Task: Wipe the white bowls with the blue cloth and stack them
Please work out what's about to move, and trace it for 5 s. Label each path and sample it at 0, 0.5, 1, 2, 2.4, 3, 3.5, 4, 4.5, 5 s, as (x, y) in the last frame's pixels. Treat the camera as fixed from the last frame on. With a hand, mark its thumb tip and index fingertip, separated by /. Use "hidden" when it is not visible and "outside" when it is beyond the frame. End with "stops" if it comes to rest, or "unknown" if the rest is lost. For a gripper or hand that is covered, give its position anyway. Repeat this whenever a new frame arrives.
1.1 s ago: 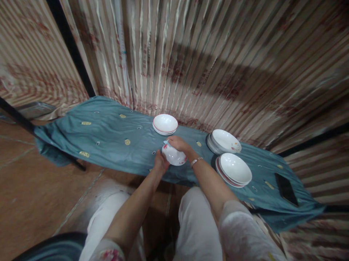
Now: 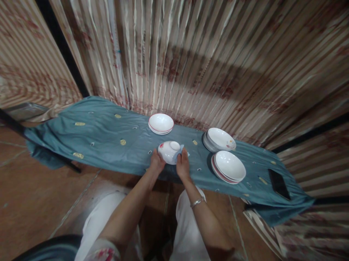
light blue cloth: (179, 152) (175, 156) (173, 147) (169, 140) (173, 147) (174, 147) (172, 145) (175, 148) (174, 150) (172, 143)
right hand: (179, 155)/(182, 147) (169, 164)/(166, 152) (162, 156)/(158, 150) (170, 145)/(168, 137) (172, 149)/(173, 142) (172, 152)/(170, 145) (171, 148)/(172, 141) (176, 149)/(176, 145) (177, 156)/(173, 147) (169, 147)/(166, 142)

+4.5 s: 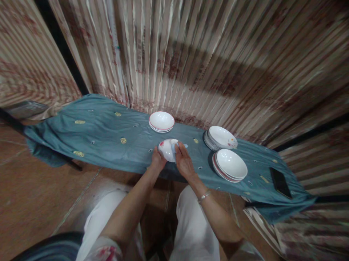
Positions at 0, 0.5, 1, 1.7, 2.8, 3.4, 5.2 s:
white bowl with red flowers: (170, 150) (169, 150) (170, 152) (170, 150) (170, 150) (171, 149) (181, 147)
light blue cloth: (174, 148) (173, 141) (168, 140) (181, 143) (175, 155) (179, 156) hidden
left hand: (157, 147)/(165, 143) (157, 147)/(164, 142) (157, 147)/(164, 143) (157, 147)/(164, 143) (157, 146)/(166, 142) (169, 147)/(169, 143) (178, 159)/(185, 151)
right hand: (178, 154)/(174, 145) (170, 145)/(166, 140) (169, 138)/(168, 140) (183, 142)/(178, 144) (172, 159)/(180, 150) (181, 162)/(182, 150) unknown

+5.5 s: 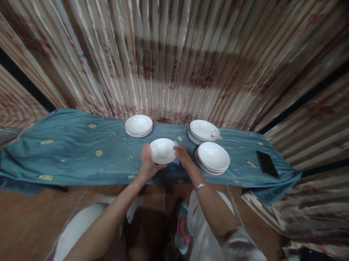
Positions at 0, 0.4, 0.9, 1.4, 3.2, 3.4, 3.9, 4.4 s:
white bowl with red flowers: (163, 151) (163, 152) (164, 153) (163, 150) (208, 142) (217, 149) (217, 154) (216, 154)
light blue cloth: hidden (170, 140) (160, 139) (149, 156) (227, 151) (240, 161) (237, 166) (236, 165)
left hand: (165, 165)/(148, 142) (166, 165)/(147, 143) (165, 165)/(143, 143) (163, 163)/(139, 147) (210, 159)/(192, 130) (217, 164)/(203, 137) (216, 167)/(205, 144) (216, 167)/(203, 143)

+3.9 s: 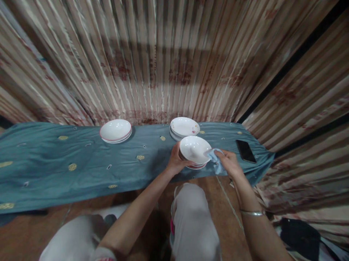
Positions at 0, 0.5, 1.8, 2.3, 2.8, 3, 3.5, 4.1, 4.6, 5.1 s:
light blue cloth: (215, 159) (214, 158) (131, 143) (130, 143) (136, 151) (143, 163) (153, 169) (126, 157) (122, 158) (123, 149)
white bowl with red rim: (116, 130) (116, 130) (115, 131) (115, 131) (119, 133) (127, 143) (130, 155) stops
right hand: (214, 150)/(213, 157) (213, 150)/(212, 157) (126, 134)/(130, 130) (126, 134)/(130, 128) (133, 140)/(137, 131) (140, 151)/(144, 143) (149, 162)/(148, 161) (128, 156)/(127, 149) (123, 162)/(114, 160) (124, 153)/(118, 147)

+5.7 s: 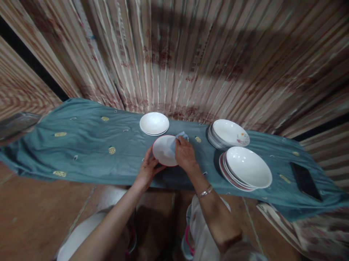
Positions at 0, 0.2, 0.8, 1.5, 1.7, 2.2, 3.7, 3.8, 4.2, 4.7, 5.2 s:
light blue cloth: (179, 141) (182, 143) (177, 163) (160, 167) (157, 164) (157, 146) (163, 160) (163, 158) (166, 151) (167, 157) (168, 164)
left hand: (160, 158)/(154, 146) (160, 158)/(153, 146) (160, 158)/(154, 146) (156, 153)/(154, 146) (153, 152)/(155, 145) (154, 152)/(156, 146) (159, 156)/(155, 146) stops
right hand: (179, 146)/(176, 142) (180, 148)/(178, 145) (181, 159)/(179, 161) (162, 161)/(158, 162) (159, 158)/(152, 156) (159, 148)/(153, 140) (167, 157)/(160, 158) (167, 157)/(160, 158) (168, 153)/(161, 150) unknown

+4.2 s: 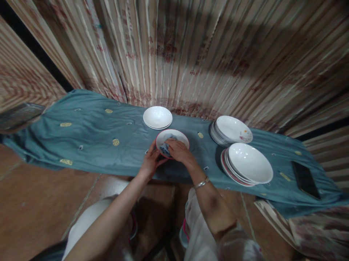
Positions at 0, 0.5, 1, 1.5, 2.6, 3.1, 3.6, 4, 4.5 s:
light blue cloth: (168, 145) (169, 151) (170, 157) (160, 146) (177, 145) (168, 155) (185, 150) (195, 146) (198, 144)

